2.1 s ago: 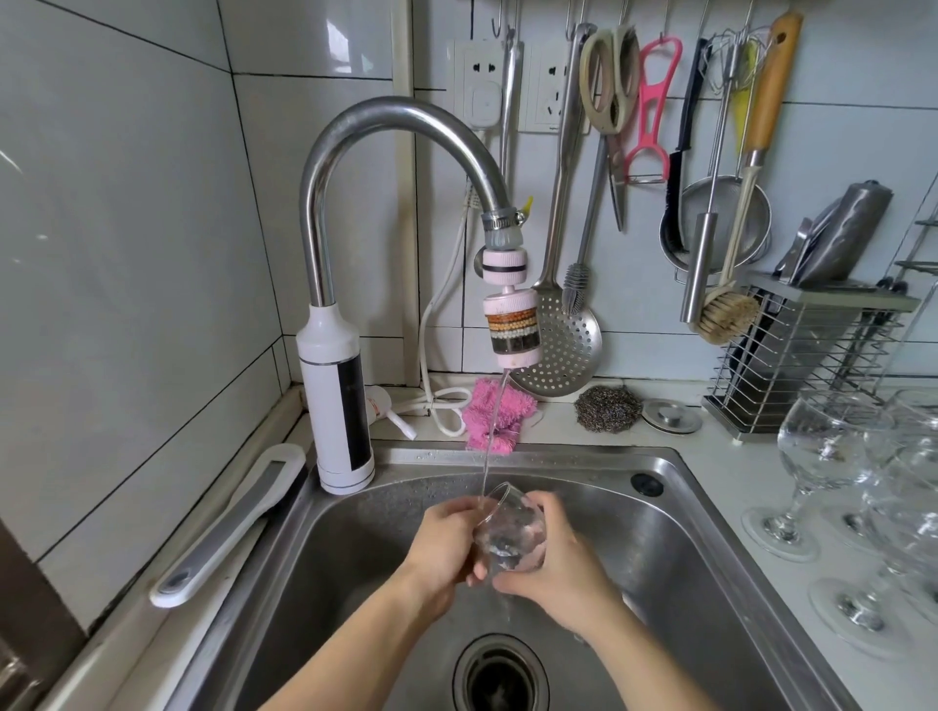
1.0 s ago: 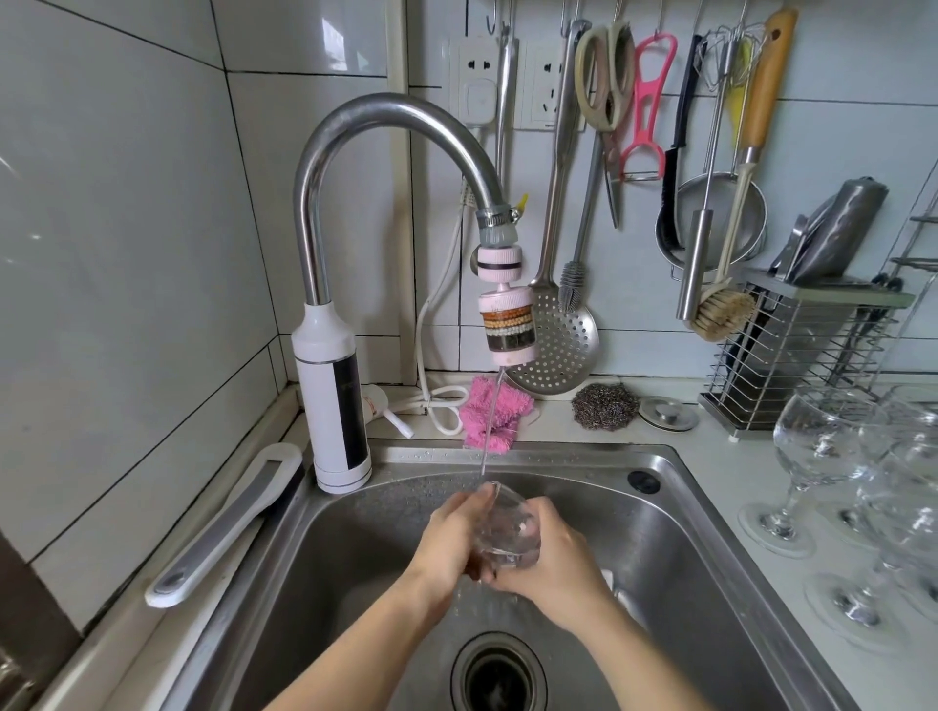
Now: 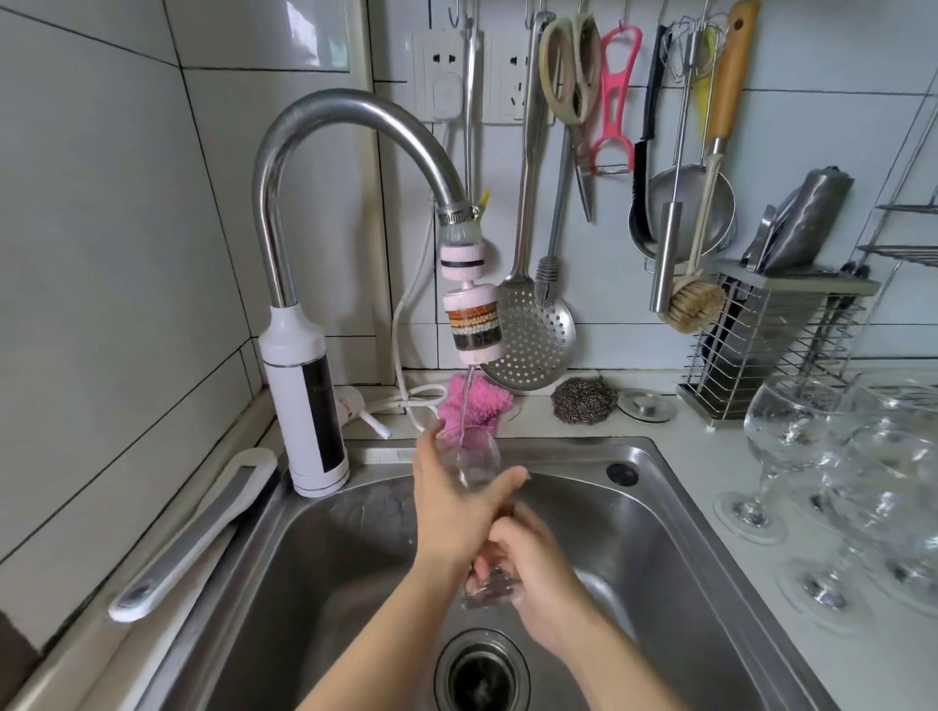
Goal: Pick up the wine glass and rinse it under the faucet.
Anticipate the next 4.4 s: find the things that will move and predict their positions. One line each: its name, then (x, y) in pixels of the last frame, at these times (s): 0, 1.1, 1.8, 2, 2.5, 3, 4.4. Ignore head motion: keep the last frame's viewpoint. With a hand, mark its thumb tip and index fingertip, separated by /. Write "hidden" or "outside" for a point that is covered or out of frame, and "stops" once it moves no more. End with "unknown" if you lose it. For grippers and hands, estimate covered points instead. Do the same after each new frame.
clear wine glass: (476, 484) (481, 499) (471, 505) (494, 508) (471, 498) (510, 502) (497, 522)
left hand: (520, 463)/(463, 422) (493, 442)/(471, 442) (461, 431)/(458, 461) (504, 450)/(493, 460) (474, 448)/(491, 450) (527, 525)/(504, 466) (497, 463)/(514, 487)
right hand: (481, 538)/(476, 528) (486, 540)/(486, 534) (467, 559)/(465, 571) (484, 556)/(486, 572) (483, 567)/(479, 578) (527, 479)/(533, 465) (461, 572)/(499, 525)

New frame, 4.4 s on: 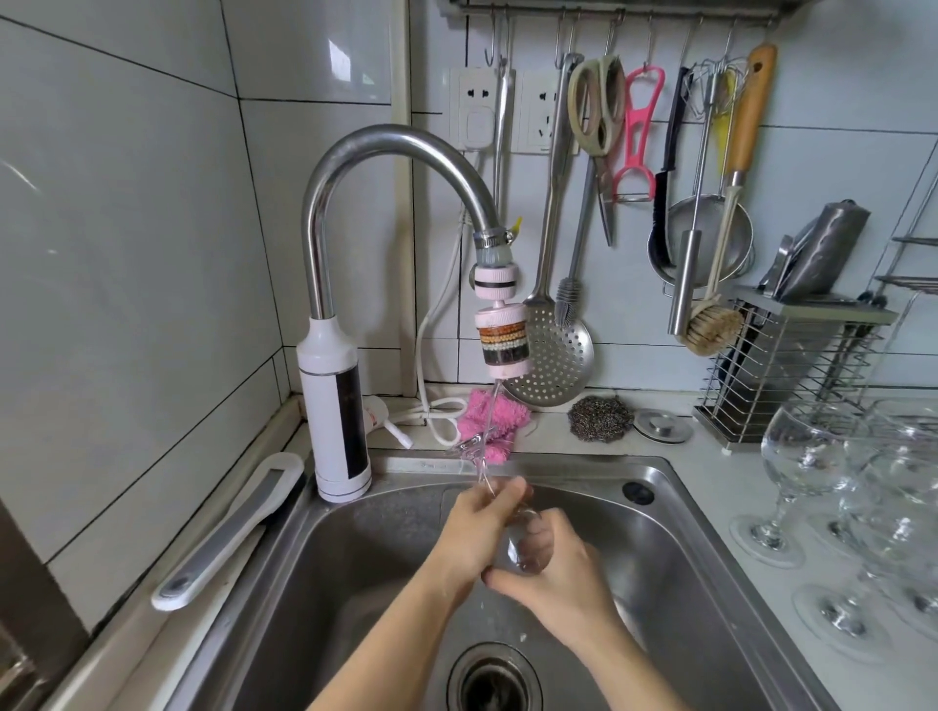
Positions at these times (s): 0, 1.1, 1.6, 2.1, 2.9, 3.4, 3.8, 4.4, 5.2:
clear wine glass: (516, 534) (507, 550) (513, 547) (509, 553) (504, 546) (502, 552) (508, 519) (532, 536) (497, 578)
left hand: (517, 476)/(533, 500) (486, 470)/(490, 473) (492, 478)/(512, 481) (491, 477)/(490, 476) (493, 467)/(491, 462) (463, 482)/(472, 477) (416, 503)/(433, 474) (411, 437)/(411, 421) (479, 461)/(461, 494)
right hand: (481, 581)/(517, 537) (486, 615)/(509, 550) (502, 621)/(521, 554) (503, 621)/(516, 555) (500, 604)/(505, 539) (499, 614)/(504, 537) (496, 561)/(535, 496) (510, 542)/(556, 483) (509, 630)/(506, 597)

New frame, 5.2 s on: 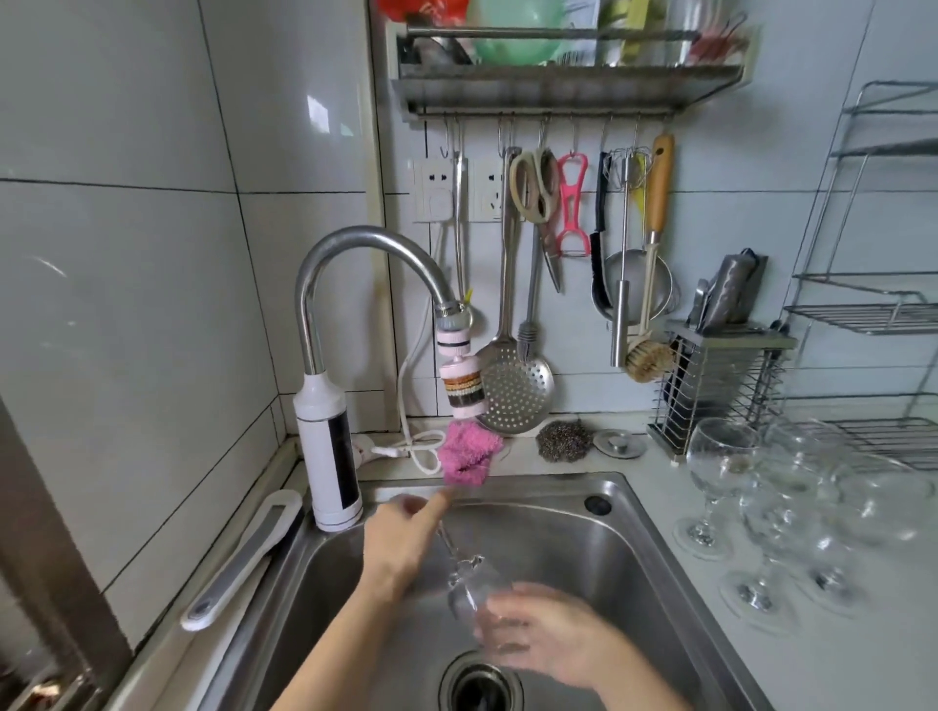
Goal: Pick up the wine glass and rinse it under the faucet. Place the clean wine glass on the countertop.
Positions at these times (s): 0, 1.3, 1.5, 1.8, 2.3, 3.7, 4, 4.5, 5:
clear wine glass: (472, 583) outside outside outside outside outside outside hidden hidden
clear wine glass: (775, 540) (775, 540) (775, 540) (775, 540) (775, 540) (737, 527) (560, 534) (482, 556) (493, 558)
left hand: (454, 485)/(441, 514) outside/(826, 631) outside outside outside (617, 639)/(604, 606) (590, 586)/(553, 529) (400, 498)/(396, 497) (397, 463)/(403, 461)
right hand: (483, 626)/(483, 602) outside outside outside outside (706, 528)/(748, 456) (537, 554)/(570, 455) (449, 575)/(491, 524) (460, 572)/(507, 525)

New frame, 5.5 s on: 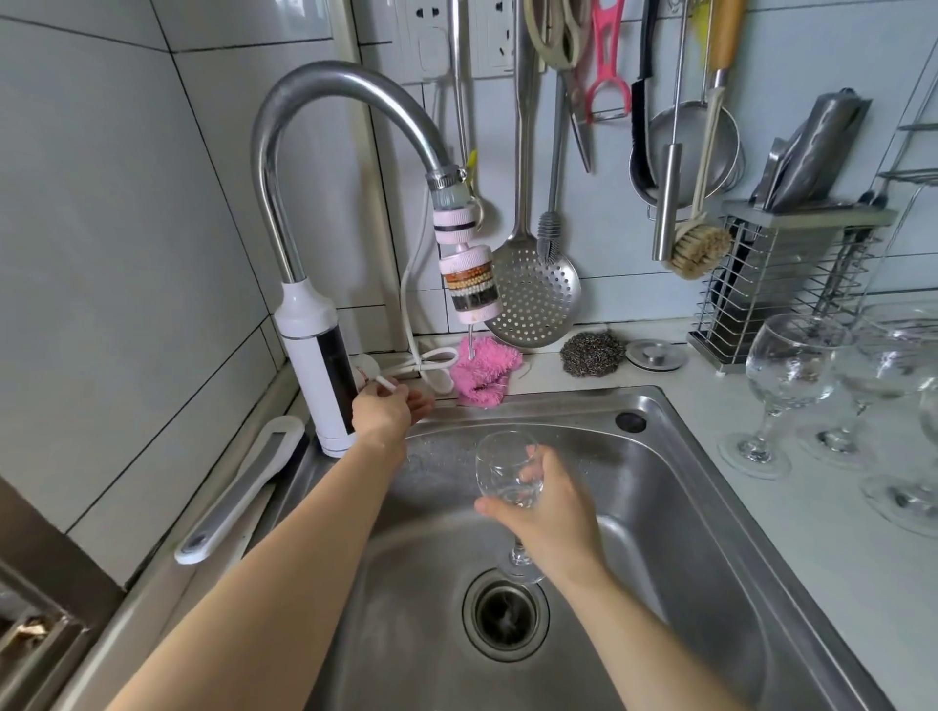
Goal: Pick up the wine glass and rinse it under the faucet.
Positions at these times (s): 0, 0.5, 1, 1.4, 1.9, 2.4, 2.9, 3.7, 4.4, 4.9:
clear wine glass: (510, 485) (506, 483) (506, 465) (505, 451) (506, 456) (508, 456) (506, 448) (507, 453) (507, 456) (505, 464)
left hand: (399, 392)/(398, 385) (435, 424)/(431, 421) (507, 476)/(513, 489) (513, 481)/(520, 460) (520, 490)/(534, 468) (517, 492)/(524, 484) (504, 483)/(492, 472) (510, 489)/(501, 476) (512, 483)/(492, 475) (521, 504)/(523, 492)
right hand: (474, 501)/(526, 449) (474, 503)/(523, 448) (495, 506)/(520, 457) (529, 474)/(542, 481) (548, 471)/(547, 473) (540, 477)/(550, 478) (531, 481)/(550, 484) (533, 474)/(550, 484) (523, 472)/(546, 476) (524, 481)/(550, 472)

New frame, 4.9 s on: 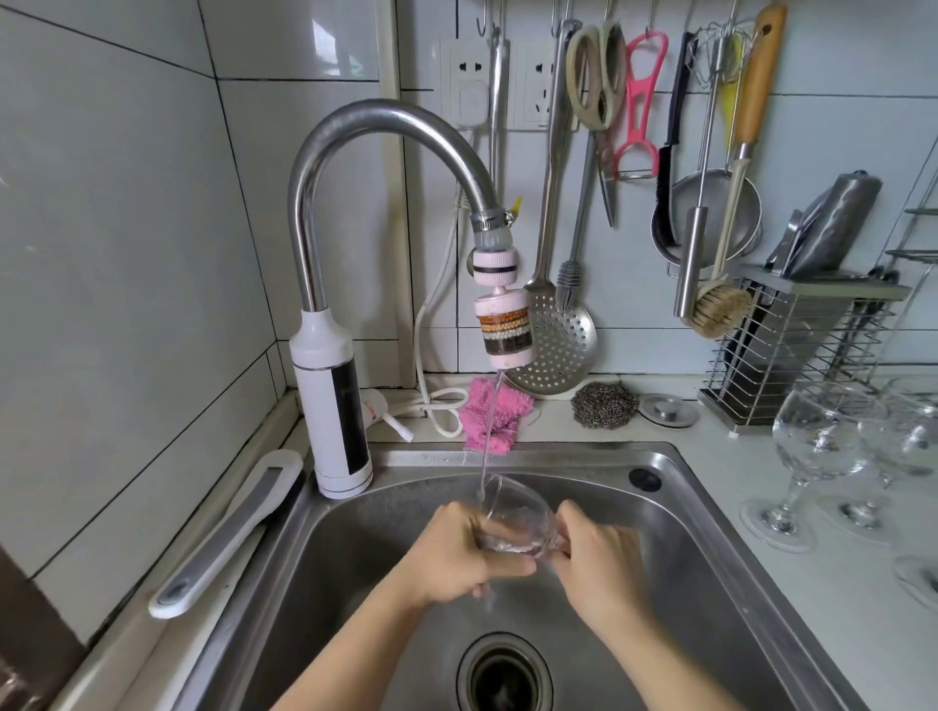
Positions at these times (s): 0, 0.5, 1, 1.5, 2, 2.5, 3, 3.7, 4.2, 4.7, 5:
left hand: (535, 565)/(538, 551) (526, 553)/(524, 544) (517, 545)/(508, 538) (527, 552)/(536, 534) (522, 547)/(515, 538) (504, 550)/(498, 538) (525, 575)/(528, 555) (511, 558)/(505, 540) (523, 531)/(524, 523) (525, 546)/(518, 548) (530, 559)/(541, 544)
right hand: (536, 538)/(565, 530) (541, 535)/(561, 540) (534, 531)/(548, 537) (526, 538)/(556, 538) (532, 539)/(562, 549) (533, 533)/(561, 540) (532, 543)/(558, 546) (528, 535)/(560, 551) (526, 536)/(563, 545) (530, 543)/(553, 540) (534, 542)/(545, 540)

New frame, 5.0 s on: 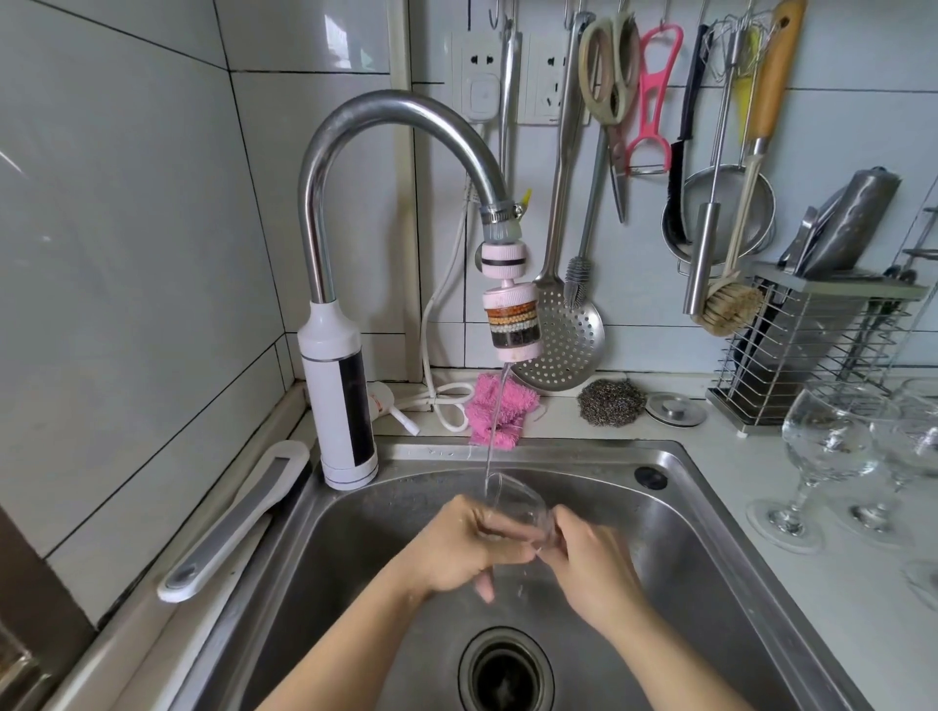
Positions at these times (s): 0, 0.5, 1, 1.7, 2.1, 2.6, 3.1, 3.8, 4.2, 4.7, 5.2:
left hand: (533, 554)/(545, 539) (526, 548)/(522, 543) (511, 554)/(524, 549) (507, 558)/(528, 552) (490, 469)/(499, 494) (485, 494)/(506, 525) (475, 507)/(500, 526) stops
right hand: (538, 537)/(549, 536) (535, 532)/(562, 524) (536, 542)/(562, 531) (535, 547)/(568, 544) (537, 530)/(562, 532) (533, 542)/(555, 532) (519, 561)/(546, 547) (524, 558)/(550, 544) (524, 556)/(543, 539) (538, 546)/(546, 537) (528, 552)/(549, 544)

